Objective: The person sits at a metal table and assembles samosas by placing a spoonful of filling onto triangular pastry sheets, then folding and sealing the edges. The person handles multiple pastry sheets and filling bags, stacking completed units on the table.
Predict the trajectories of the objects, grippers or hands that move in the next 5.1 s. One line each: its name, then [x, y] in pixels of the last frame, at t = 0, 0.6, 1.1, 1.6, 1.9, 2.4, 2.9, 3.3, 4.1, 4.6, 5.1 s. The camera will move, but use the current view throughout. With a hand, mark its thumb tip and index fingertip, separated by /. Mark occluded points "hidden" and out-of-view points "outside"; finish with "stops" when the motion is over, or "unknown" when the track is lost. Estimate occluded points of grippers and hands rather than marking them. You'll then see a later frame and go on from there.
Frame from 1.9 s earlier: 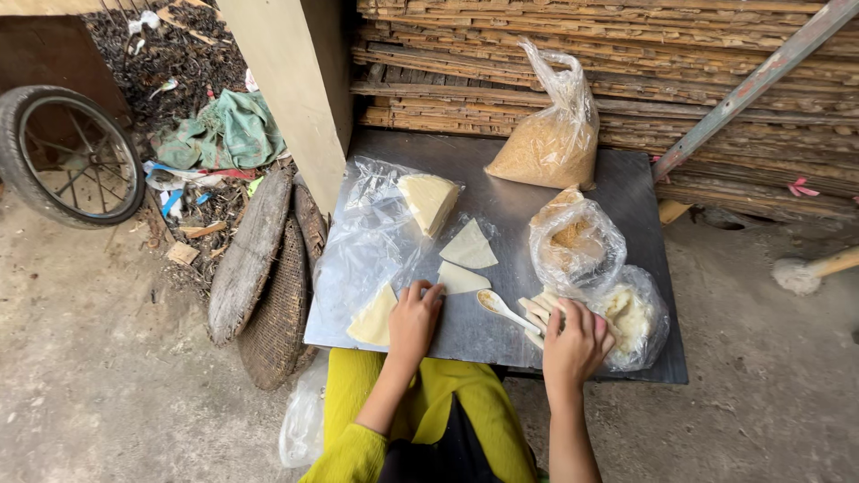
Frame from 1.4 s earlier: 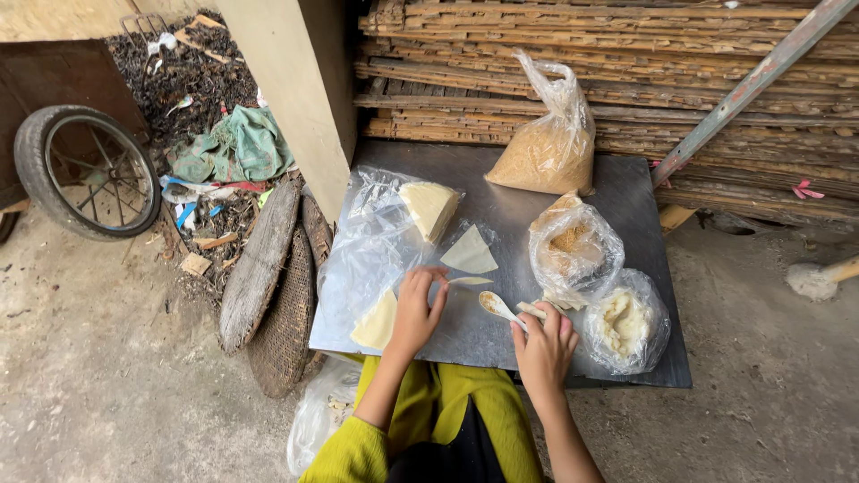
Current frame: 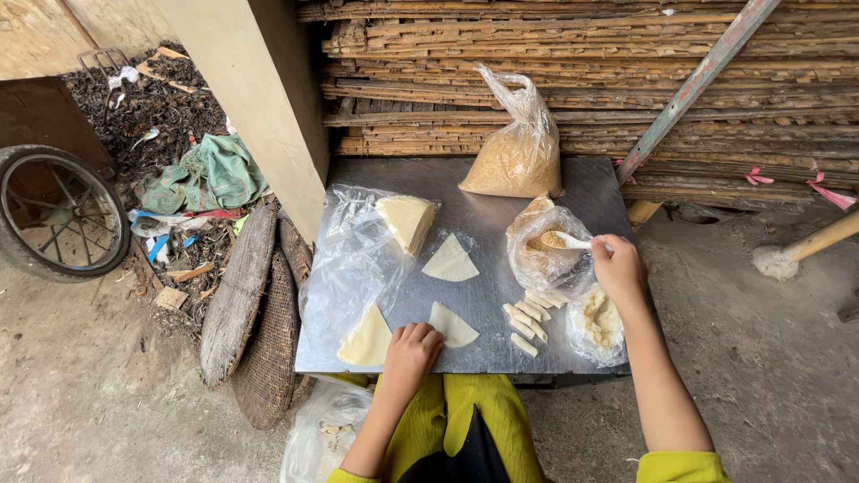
white plastic spoon: [568, 241] [459, 334] [449, 337] [444, 335] [452, 332] [481, 321] stops
triangular pastry sheet: [451, 327] [446, 339] [441, 341] [436, 337] [438, 337] [440, 334] [437, 333] [434, 329] [432, 326] [432, 338] [432, 334]
left hand: [440, 344]/[439, 337] [428, 361]/[429, 355] [420, 359]/[421, 353] [418, 360]/[422, 345] [421, 358]/[424, 344] [423, 362]/[432, 336] [424, 360]/[429, 343] [426, 355]/[424, 347] [428, 340]/[427, 335] [429, 351]/[427, 349] [428, 349]/[427, 343]
right hand: [593, 242]/[595, 241] [480, 334]/[479, 332] [470, 340]/[468, 335] [468, 345]/[468, 336] [477, 343]/[477, 338] [495, 331]/[511, 316] [449, 353]/[453, 336] [433, 359]/[439, 343] [437, 339]/[438, 330] [441, 352]/[437, 344] [436, 350]/[436, 339]

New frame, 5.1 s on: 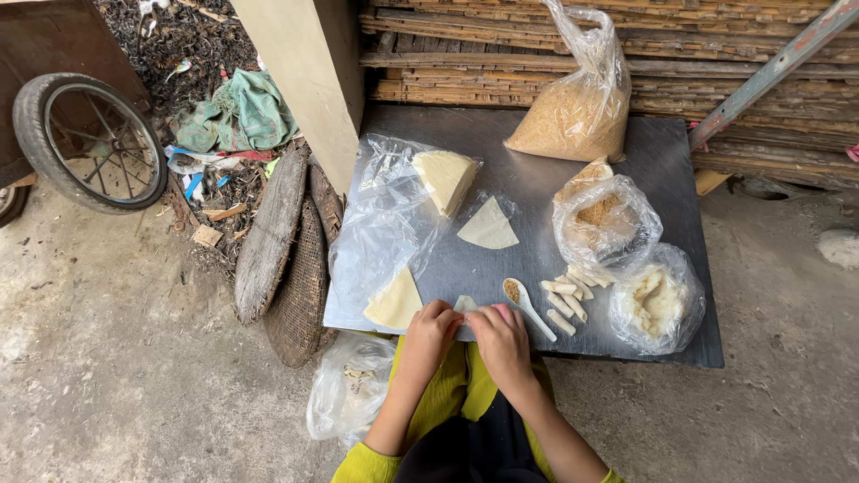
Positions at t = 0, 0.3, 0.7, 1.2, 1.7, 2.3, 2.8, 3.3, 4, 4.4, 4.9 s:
white plastic spoon: [523, 302] [523, 302] [523, 302] [523, 302] [523, 302] [523, 302] [523, 302] [523, 302] [530, 312] [536, 314] [477, 322]
triangular pastry sheet: [489, 227] [489, 227] [489, 227] [489, 227] [489, 227] [489, 227] [489, 227] [489, 227] [489, 248] [479, 315] [467, 317]
left hand: [459, 324]/[459, 317] [459, 324]/[460, 315] [463, 302]/[464, 292] [457, 322]/[457, 313] [460, 315]/[457, 306] [456, 305]/[454, 297] [450, 303]/[451, 285] [473, 266]/[477, 247] [474, 258]/[475, 252] [463, 344]/[468, 334] [450, 339]/[450, 333]
right hand: [467, 325]/[468, 313] [469, 321]/[468, 310] [470, 323]/[465, 315] [472, 320]/[468, 310] [471, 315]/[466, 299] [465, 310]/[467, 297] [461, 304]/[466, 276] [569, 292]/[582, 280] [539, 325]/[547, 311] [548, 327]/[550, 315] [503, 337]/[494, 324]

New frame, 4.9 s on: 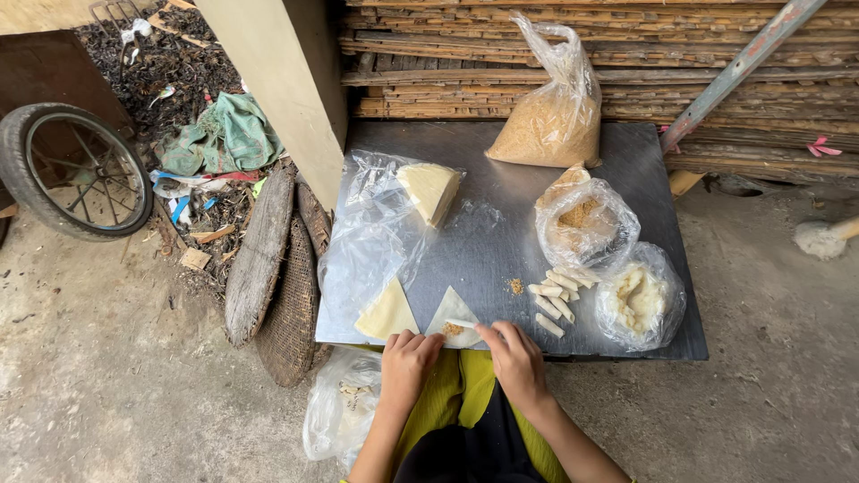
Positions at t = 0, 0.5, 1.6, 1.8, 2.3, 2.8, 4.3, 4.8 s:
white plastic spoon: [463, 325] [589, 221] [468, 320] [456, 327] [487, 294] stops
triangular pastry sheet: [454, 321] [455, 323] [455, 321] [451, 317] [455, 322] [451, 318] [445, 300] [445, 300]
left hand: [439, 344]/[439, 338] [441, 346]/[441, 339] [439, 346]/[439, 337] [439, 345]/[439, 336] [439, 348]/[448, 324] [440, 350]/[445, 332] [439, 318]/[440, 310] [441, 315]/[444, 303]
right hand: [491, 339]/[481, 326] [608, 239]/[610, 227] [487, 322]/[483, 313] [480, 347]/[474, 334] [506, 313]/[514, 299] [463, 343]/[464, 320] [447, 323]/[447, 307] [456, 317]/[452, 302]

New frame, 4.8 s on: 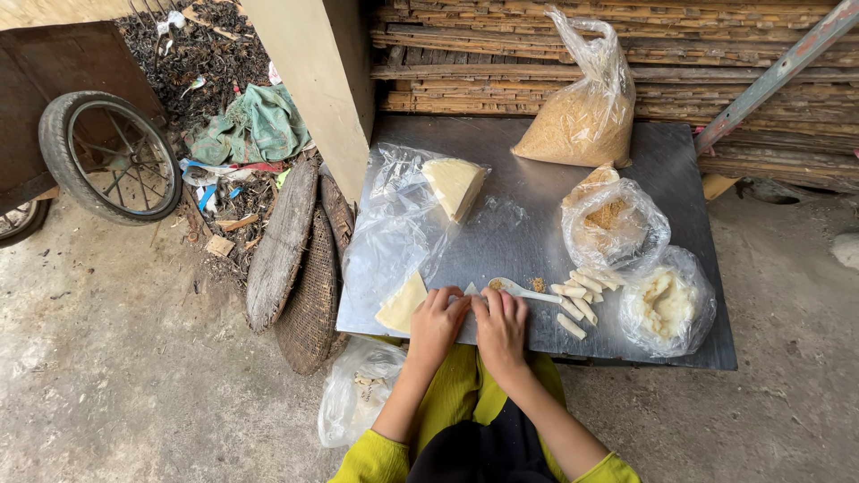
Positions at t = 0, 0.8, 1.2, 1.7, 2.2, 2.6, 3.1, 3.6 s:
triangular pastry sheet: [470, 295] [463, 292] [457, 276] [473, 304] [541, 310] hidden hidden hidden
thin stack of triangular pastry sheets: [403, 305] [403, 305] [403, 305] [403, 305] [403, 305] [414, 305] [412, 304] [437, 317]
left hand: [466, 310]/[469, 299] [465, 299]/[467, 289] [430, 311]/[431, 297] [444, 333]/[439, 308] [448, 338]/[440, 322] [408, 336]/[407, 322] [411, 327]/[409, 321] [441, 338]/[439, 336]
right hand: [480, 313]/[477, 298] [477, 298]/[473, 282] [451, 279]/[464, 244] [465, 317]/[466, 284] [540, 318]/[551, 297] [583, 314]/[603, 290] [496, 308]/[501, 286] [460, 338]/[456, 327]

